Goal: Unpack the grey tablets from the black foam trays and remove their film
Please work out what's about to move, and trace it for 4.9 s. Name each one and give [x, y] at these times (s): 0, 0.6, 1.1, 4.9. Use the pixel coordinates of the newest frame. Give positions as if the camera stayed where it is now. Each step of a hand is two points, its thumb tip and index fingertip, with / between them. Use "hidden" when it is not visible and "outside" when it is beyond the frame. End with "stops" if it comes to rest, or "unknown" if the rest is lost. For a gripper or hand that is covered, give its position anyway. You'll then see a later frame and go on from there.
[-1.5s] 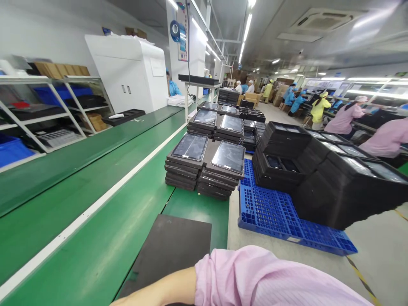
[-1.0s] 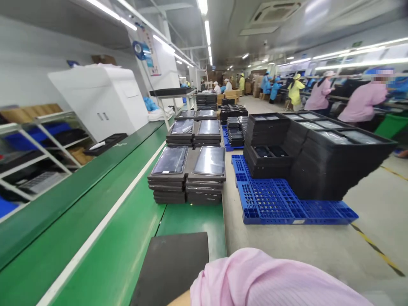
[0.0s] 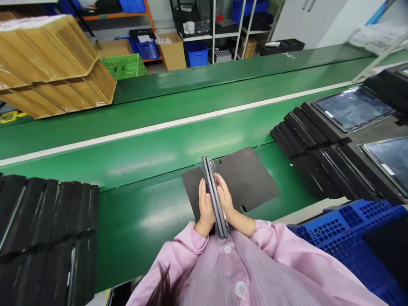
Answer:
grey tablet: [213, 199] [217, 201] [213, 185] [359, 134]
grey tablet: [217, 197] [224, 202] [222, 188] hidden
left hand: [207, 193]/[205, 180] [200, 159]/[212, 157] [198, 154]/[209, 152] unknown
right hand: [217, 186]/[214, 174] [211, 156]/[205, 155] [208, 151]/[203, 152] [294, 151]/[296, 148]

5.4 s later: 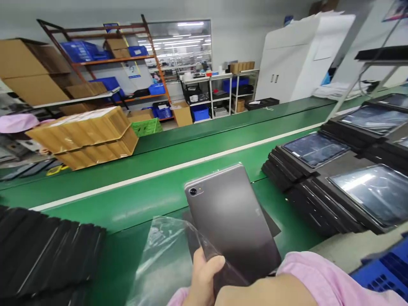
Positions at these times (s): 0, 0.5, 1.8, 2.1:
grey tablet: [233, 225] [229, 225] [244, 212] [244, 212]
grey tablet: hidden hidden [208, 231] [221, 213]
clear plastic film: [169, 263] [221, 230] hidden hidden
left hand: [222, 255]/[216, 244] [223, 260]/[222, 247] [194, 264]/[193, 251] [215, 251]/[215, 240]
right hand: [197, 295]/[194, 289] [243, 279]/[254, 288] [230, 205]/[240, 212] unknown

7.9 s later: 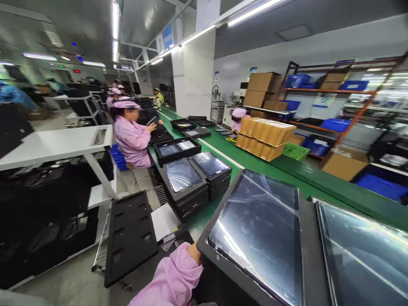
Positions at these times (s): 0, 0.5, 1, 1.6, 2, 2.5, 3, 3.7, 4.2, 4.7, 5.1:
clear plastic film with label: hidden hidden [295, 255] [295, 255] [273, 214] [284, 248] [290, 254] [291, 240] stops

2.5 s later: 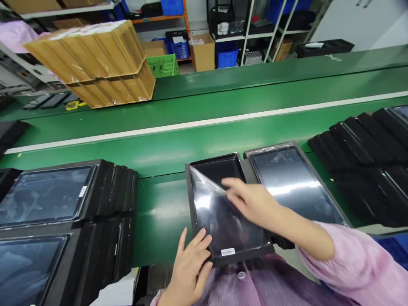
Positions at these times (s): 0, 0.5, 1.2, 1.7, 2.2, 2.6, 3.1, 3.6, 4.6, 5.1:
clear plastic film with label: [220, 212] [226, 203] [218, 187] [218, 187] [218, 187] [218, 187] [218, 187] [218, 187] hidden hidden
clear plastic film with label: [295, 187] [295, 187] [295, 187] [295, 187] [282, 191] [305, 209] [278, 190] [280, 173] hidden hidden
left hand: [205, 260]/[212, 258] [234, 208]/[228, 191] [301, 236]/[293, 229] [331, 217]/[327, 221] [298, 210]/[305, 205] [275, 208]/[279, 205] [251, 170]/[258, 154] [257, 197]/[269, 203] unknown
right hand: [229, 200]/[221, 189] [301, 211]/[290, 186] [344, 182]/[334, 172] [335, 174]/[325, 167] [282, 143]/[278, 142] [395, 199]/[378, 208] [318, 188]/[312, 190] [340, 142]/[320, 160] unknown

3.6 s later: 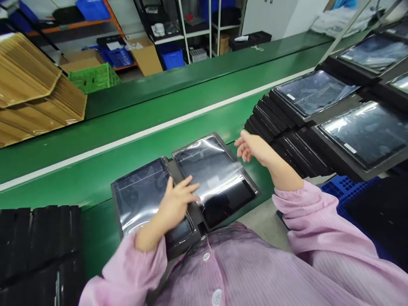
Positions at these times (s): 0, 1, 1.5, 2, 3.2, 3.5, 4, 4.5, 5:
black foam tray: [185, 191] hidden hidden [182, 210] stops
grey tablet: [150, 204] hidden hidden [136, 199] [186, 218] [180, 216] [175, 220] [175, 224] [182, 230]
grey tablet: [215, 178] hidden hidden [117, 236] [182, 225] [171, 225] [163, 227] [160, 230] [170, 238]
clear plastic film with label: [150, 204] hidden hidden hidden [181, 221] hidden hidden hidden hidden

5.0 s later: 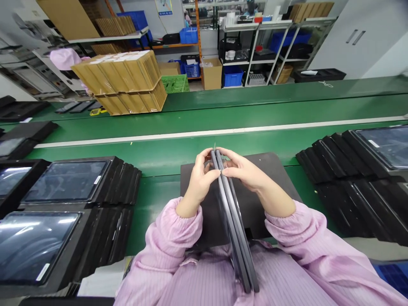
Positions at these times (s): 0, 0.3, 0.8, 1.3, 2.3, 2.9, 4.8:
grey tablet: [230, 221] [231, 217] [234, 233] [240, 206] [227, 203] [242, 240] [226, 203]
grey tablet: [237, 219] [237, 215] [244, 230] [248, 205] [237, 201] [250, 238] hidden
left hand: [220, 173]/[213, 152] [219, 169]/[212, 151] [221, 225]/[224, 182] [216, 154]/[222, 132] [211, 178]/[206, 145] [217, 169]/[215, 152] [219, 234]/[218, 211]
right hand: [221, 173]/[214, 151] [222, 171]/[219, 148] [237, 193]/[227, 166] [224, 141]/[216, 128] [230, 173]/[216, 140] [243, 173]/[229, 150] unknown

